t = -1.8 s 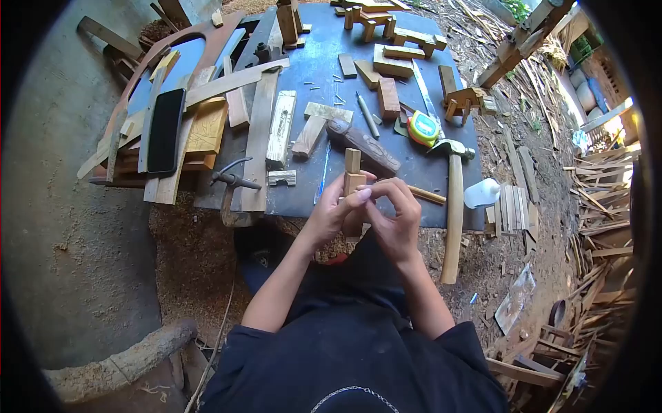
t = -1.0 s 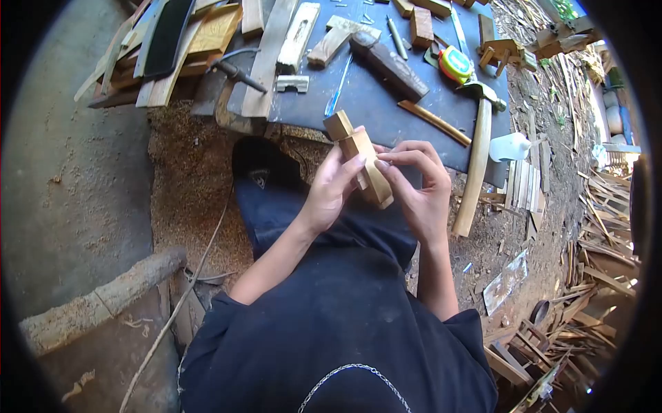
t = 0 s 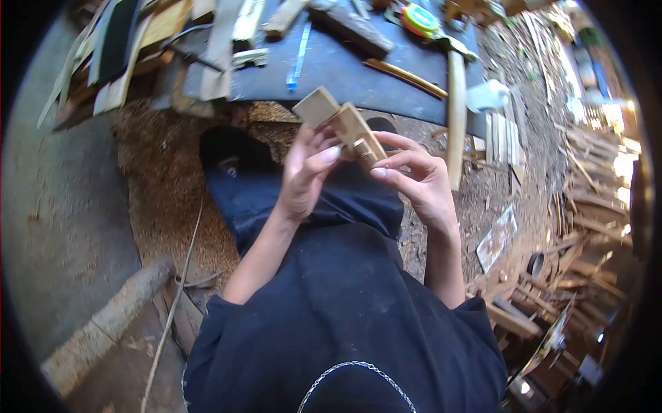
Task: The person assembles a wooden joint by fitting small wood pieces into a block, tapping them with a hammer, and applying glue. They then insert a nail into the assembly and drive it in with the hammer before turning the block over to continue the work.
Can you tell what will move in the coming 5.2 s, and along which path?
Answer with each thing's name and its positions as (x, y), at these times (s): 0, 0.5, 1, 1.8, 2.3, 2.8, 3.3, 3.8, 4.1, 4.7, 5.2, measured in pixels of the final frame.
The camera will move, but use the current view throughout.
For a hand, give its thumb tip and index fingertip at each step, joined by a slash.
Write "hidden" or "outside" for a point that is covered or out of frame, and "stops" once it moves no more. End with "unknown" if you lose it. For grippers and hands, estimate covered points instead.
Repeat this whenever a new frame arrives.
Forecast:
wooden block assembly: (346, 128) (494, 184) (507, 151) (508, 139) (507, 139) (504, 138) (505, 137) (506, 137) (512, 137) stops
left hand: (333, 154)/(333, 111) (467, 191)/(476, 172) (493, 163)/(503, 142) (492, 151)/(495, 136) (492, 151)/(495, 135) (492, 151)/(495, 134) (493, 150)/(495, 134) (494, 149)/(497, 135) (499, 148)/(501, 134) (499, 150)/(505, 144) (497, 152)/(504, 144)
right hand: (378, 176)/(377, 167) (519, 214)/(520, 208) (533, 148)/(528, 136) (531, 133)/(529, 127) (521, 151)/(527, 141) (507, 143)/(513, 136) (502, 144)/(509, 138) (502, 144)/(509, 139) (501, 144)/(508, 140) (510, 150)/(511, 141) (513, 149)/(514, 140)

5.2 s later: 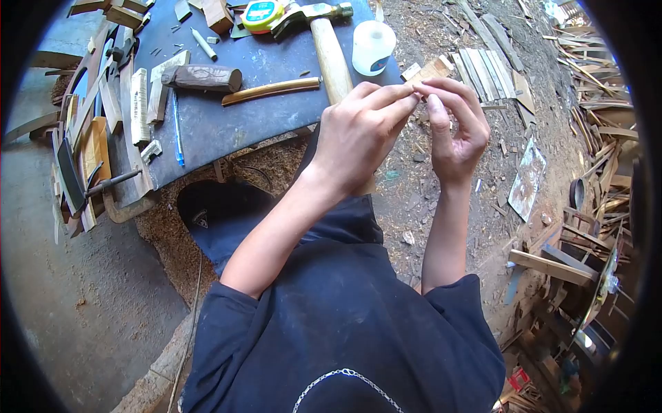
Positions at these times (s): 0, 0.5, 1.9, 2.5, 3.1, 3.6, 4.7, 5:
wooden block assembly: (428, 74) (416, 77) (400, 79) (402, 83) (406, 95) (413, 87) (419, 78) (415, 80)
claw hammer with wooden handle: (335, 74) (335, 74) (335, 74) (339, 77) (309, 62) outside (448, 141) (445, 139)
white plastic glue bottle: (373, 47) (372, 45) outside stops
left hand: (407, 115)/(414, 99) (405, 113)/(405, 104) (388, 125)/(399, 104) (389, 121)/(400, 103) (391, 128)/(396, 121) (389, 129)/(408, 103) (404, 117)/(413, 99) (403, 115)/(414, 99)
right hand: (429, 99)/(424, 85) (379, 67)/(387, 24) (242, 11)/outside (311, 46)/(346, 45) (286, 14)/(323, 6) unknown

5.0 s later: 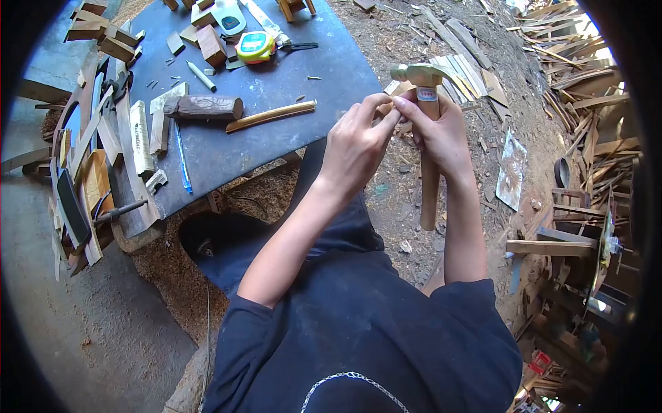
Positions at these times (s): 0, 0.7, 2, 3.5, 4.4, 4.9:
claw hammer with wooden handle: (429, 139) (439, 143) (460, 113) (455, 116) (441, 120) (464, 114)
right hand: (399, 101)/(400, 103) (418, 96)/(417, 94) (438, 107)/(439, 98) (436, 112)/(438, 104) (428, 116)/(433, 109) (445, 109)/(447, 98)

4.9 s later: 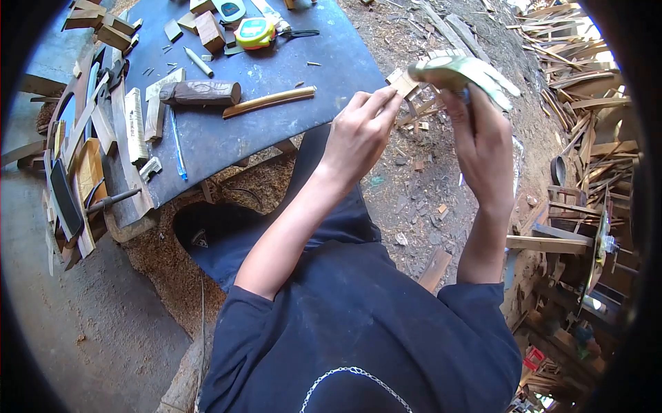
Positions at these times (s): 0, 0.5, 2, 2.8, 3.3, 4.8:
wooden block assembly: (402, 84) (405, 83) (401, 85) (378, 102) (304, 122) (199, 170)
claw hammer with wooden handle: (468, 101) (471, 100) (462, 109) (467, 154) (407, 168) (245, 126)
small metal nail: hidden hidden hidden (392, 88) (334, 109) (209, 151)
left hand: (388, 114)/(400, 95) (390, 114)/(400, 94) (394, 113)/(400, 95) (378, 115)/(335, 74) (279, 93)/(312, 79) (165, 151)/(197, 136)
right hand: (449, 96)/(450, 85) (454, 88)/(454, 79) (446, 97)/(448, 95) (473, 111)/(458, 109) (421, 120)/(396, 120) (221, 133)/(227, 113)

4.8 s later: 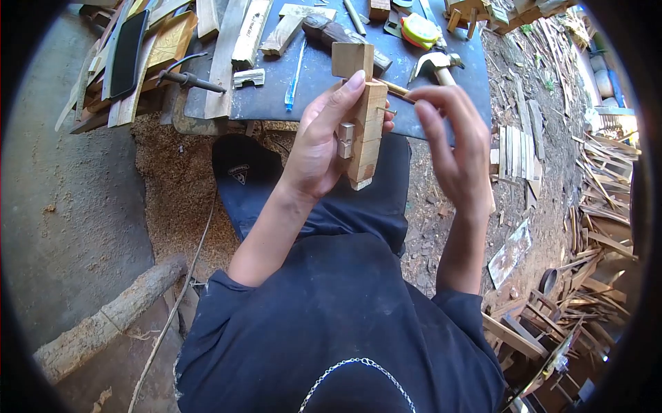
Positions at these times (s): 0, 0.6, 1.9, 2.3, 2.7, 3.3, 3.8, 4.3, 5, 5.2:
wooden block assembly: (363, 119) (371, 130) (368, 139) (364, 144) (335, 155) (342, 147) (340, 151) (329, 153) (337, 153) (335, 152)
small metal nail: (388, 110) hidden hidden hidden (409, 142) (375, 145) (368, 140) (365, 142) (361, 146) (358, 144)
left hand: (348, 77)/(376, 88) (365, 91)/(390, 98) (365, 105)/(380, 117) (352, 102)/(376, 118) (282, 98)/(354, 104) (300, 99)/(354, 104) (328, 119)/(351, 118) (300, 110)/(341, 112) (307, 114)/(346, 112) (308, 116)/(340, 112)
right hand: (416, 107)/(420, 93) (391, 138)/(405, 138) (389, 142)/(397, 148) (385, 148)/(395, 155) (409, 145)/(409, 141) (382, 155)/(377, 131) (381, 153)/(378, 136) (380, 153)/(385, 127) (366, 158)/(380, 139) (367, 159)/(380, 142)

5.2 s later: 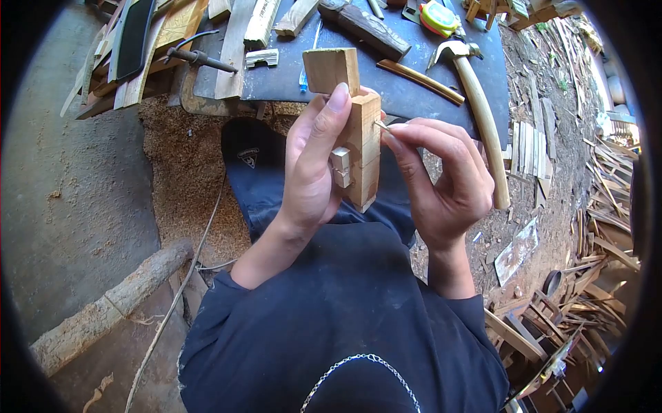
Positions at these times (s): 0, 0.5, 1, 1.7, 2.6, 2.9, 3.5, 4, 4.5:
wooden block assembly: (356, 132) (361, 118) (425, 137) (422, 154) (495, 139) (545, 152) (525, 154) stops
claw hammer with wooden handle: (482, 114) (482, 114) (482, 114) (487, 112) (473, 126) stops
small metal nail: (381, 125) (426, 132) hidden hidden hidden hidden hidden (531, 187) hidden
left hand: (328, 92)/(361, 91) (377, 116)/(374, 91) (417, 102)/(428, 107) (433, 137)/(439, 135) (502, 165)/(487, 133) (551, 167)/(538, 143) (529, 168)/(519, 138) (522, 167)/(523, 136) (524, 160)/(525, 138)
right hand: (389, 141)/(405, 124) (436, 142)/(445, 133) (475, 168)/(473, 151) (488, 160)/(512, 146) (498, 173)/(516, 158) (534, 199)/(542, 188) (530, 204)/(537, 193) (531, 191)/(540, 181) (540, 167)/(541, 158)

